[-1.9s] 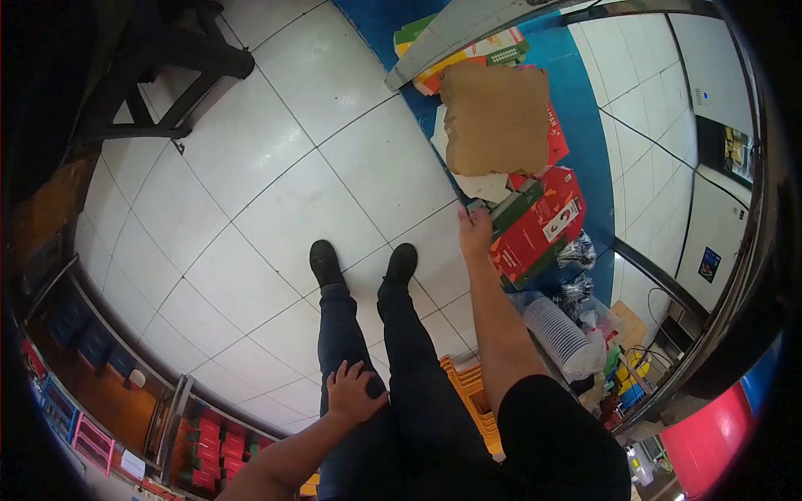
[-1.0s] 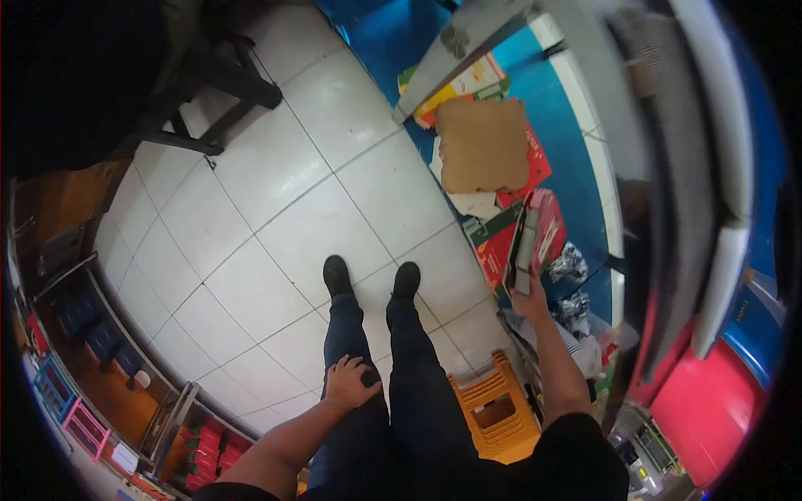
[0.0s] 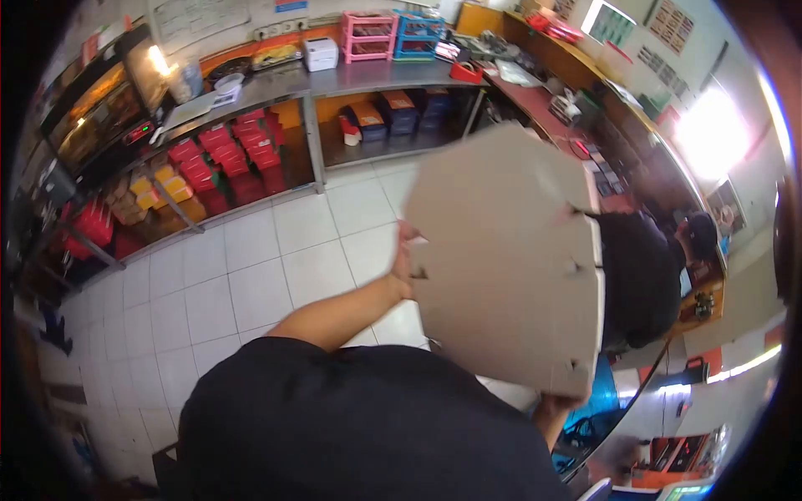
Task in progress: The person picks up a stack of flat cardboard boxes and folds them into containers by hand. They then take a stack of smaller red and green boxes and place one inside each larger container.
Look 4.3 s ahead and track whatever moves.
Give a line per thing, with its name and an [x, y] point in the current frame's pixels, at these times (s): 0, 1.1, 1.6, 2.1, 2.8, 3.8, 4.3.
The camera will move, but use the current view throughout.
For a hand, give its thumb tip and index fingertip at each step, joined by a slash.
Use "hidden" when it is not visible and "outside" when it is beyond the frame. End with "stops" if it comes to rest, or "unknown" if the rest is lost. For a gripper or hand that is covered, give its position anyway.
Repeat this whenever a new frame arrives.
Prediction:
stack of flat die-cut cardboard boxes: [504, 257] [480, 84] [494, 52] [530, 78] [543, 90] [537, 99] [537, 98]
left hand: [395, 222]/[457, 239] [421, 123]/[428, 124] [457, 68]/[461, 71] [512, 75]/[515, 81] [529, 88]/[524, 91] unknown
right hand: [588, 389]/[577, 352] [491, 142]/[514, 129] [499, 94]/[521, 90] [534, 103]/[551, 111] [542, 112]/[543, 112] stops

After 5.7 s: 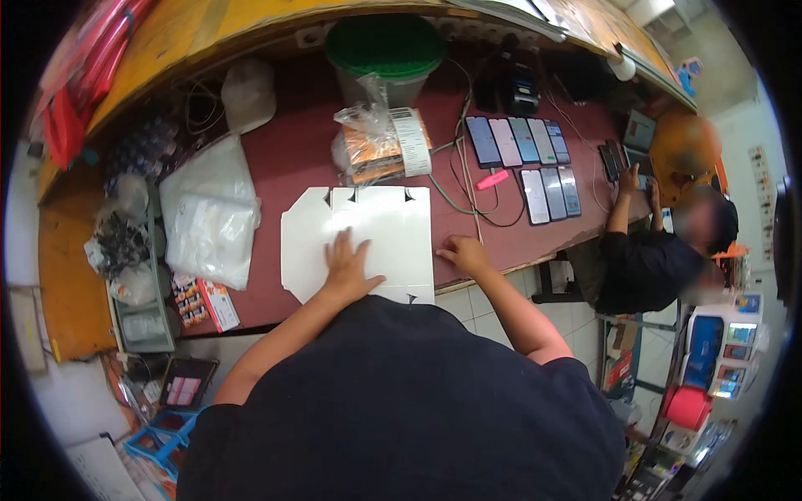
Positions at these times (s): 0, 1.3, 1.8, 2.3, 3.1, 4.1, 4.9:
stack of flat die-cut cardboard boxes: [360, 243] [347, 246] stops
left hand: [382, 278]/[366, 242] [389, 266]/[394, 239] [300, 278]/[290, 257] [300, 257]/[292, 256] [300, 260]/[292, 256] [301, 255]/[294, 255] [300, 256]/[299, 258]
right hand: [440, 252]/[448, 242] [459, 267]/[456, 252] [336, 249]/[338, 242] [329, 262]/[338, 242] stops

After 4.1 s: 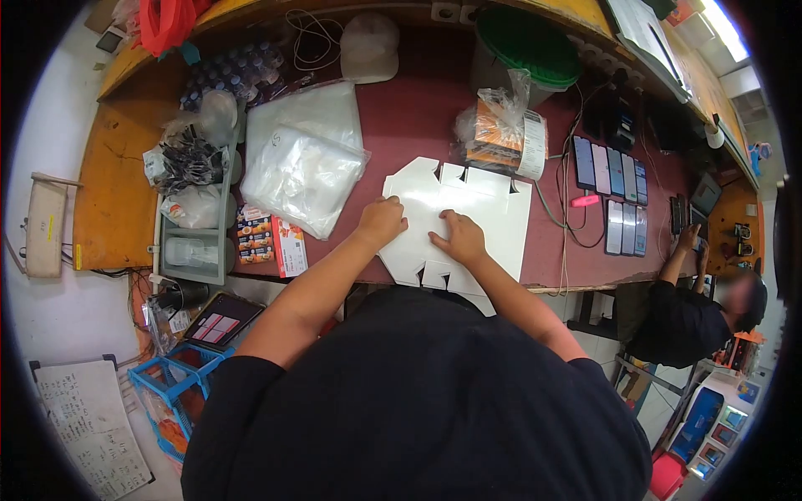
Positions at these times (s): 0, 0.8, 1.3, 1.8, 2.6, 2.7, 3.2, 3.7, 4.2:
left hand: [404, 220]/[395, 219] [403, 222]/[400, 223] [341, 182]/[340, 182] [407, 223]/[403, 214] [404, 220]/[398, 218] [406, 222]/[398, 218] [405, 219]/[398, 218] [400, 215]/[394, 213] [408, 223]/[404, 216]

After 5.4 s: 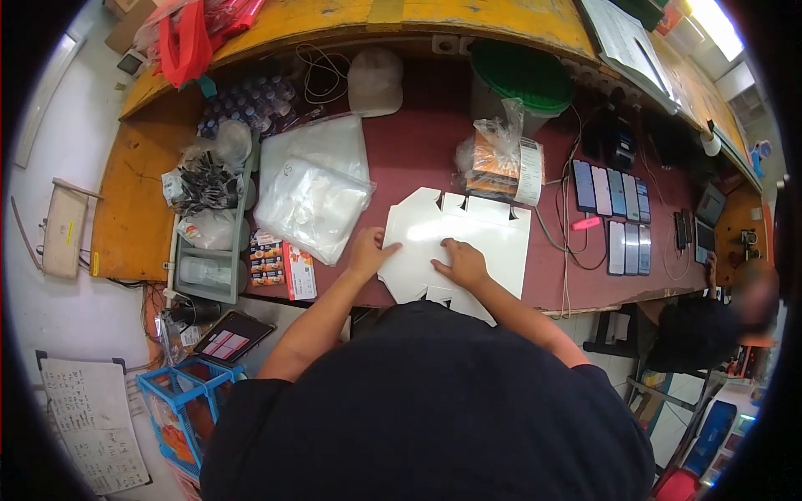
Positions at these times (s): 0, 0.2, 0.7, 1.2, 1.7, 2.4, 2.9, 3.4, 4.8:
stack of flat die-cut cardboard boxes: [454, 253] [454, 252] [454, 251] [454, 252] [447, 254] [434, 262] [443, 262] stops
left hand: [392, 240]/[383, 233] [394, 239]/[383, 233] [388, 238]/[385, 235] [377, 215]/[376, 217] [372, 226]/[373, 230] [367, 241]/[368, 242] [369, 244]/[370, 241] [378, 246]/[376, 240] [383, 262]/[390, 259]
right hand: [435, 262]/[447, 244] [435, 262]/[446, 244] [435, 262]/[446, 244] [433, 262]/[445, 243] [396, 247]/[391, 220] [391, 256]/[384, 228] [389, 246]/[390, 221] [366, 233]/[377, 216] [388, 254]/[398, 230]

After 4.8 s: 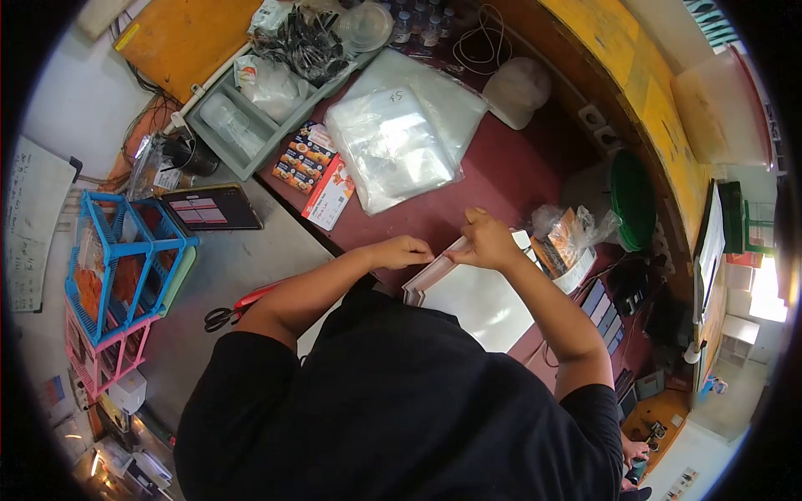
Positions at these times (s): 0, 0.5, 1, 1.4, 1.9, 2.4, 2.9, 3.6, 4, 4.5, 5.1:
stack of flat die-cut cardboard boxes: [476, 288] [474, 288] [476, 267] [477, 270] [482, 283] stops
left hand: [431, 255]/[433, 254] [421, 260]/[421, 265] [421, 246]/[428, 252] [391, 267]/[388, 263] [307, 342]/[311, 342] [295, 426]/[294, 407] [279, 493]/[275, 485] [276, 484]/[282, 473] [276, 438]/[284, 430] [291, 360]/[302, 352] [445, 259]/[438, 245]
right hand: [450, 258]/[470, 242] [450, 256]/[468, 239] [449, 263]/[467, 245] [455, 281]/[474, 267] [434, 211]/[439, 191] [295, 397]/[283, 389] outside [306, 417]/[304, 415] [412, 278]/[407, 274] [413, 357]/[413, 352] [513, 321]/[523, 321]

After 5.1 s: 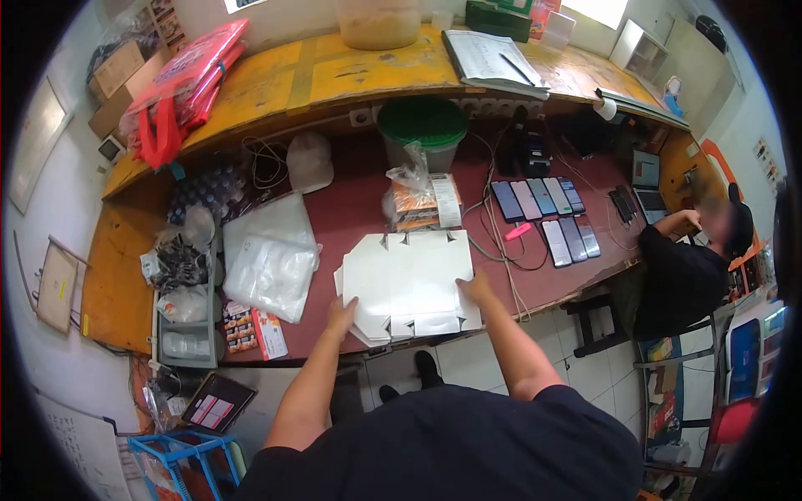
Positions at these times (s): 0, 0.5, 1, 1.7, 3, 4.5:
stack of flat die-cut cardboard boxes: [407, 283] [397, 288] [398, 287] [419, 256] [395, 273] [411, 268]
left hand: [355, 298]/[349, 296] [342, 307]/[330, 302] [340, 311]/[335, 307] [347, 288]/[336, 271] [394, 263]/[365, 241] [345, 240]/[319, 201]
right hand: [453, 279]/[467, 272] [440, 284]/[452, 276] [448, 272]/[459, 274] [431, 242]/[440, 227] [400, 279]/[386, 251] [430, 272]/[424, 252]

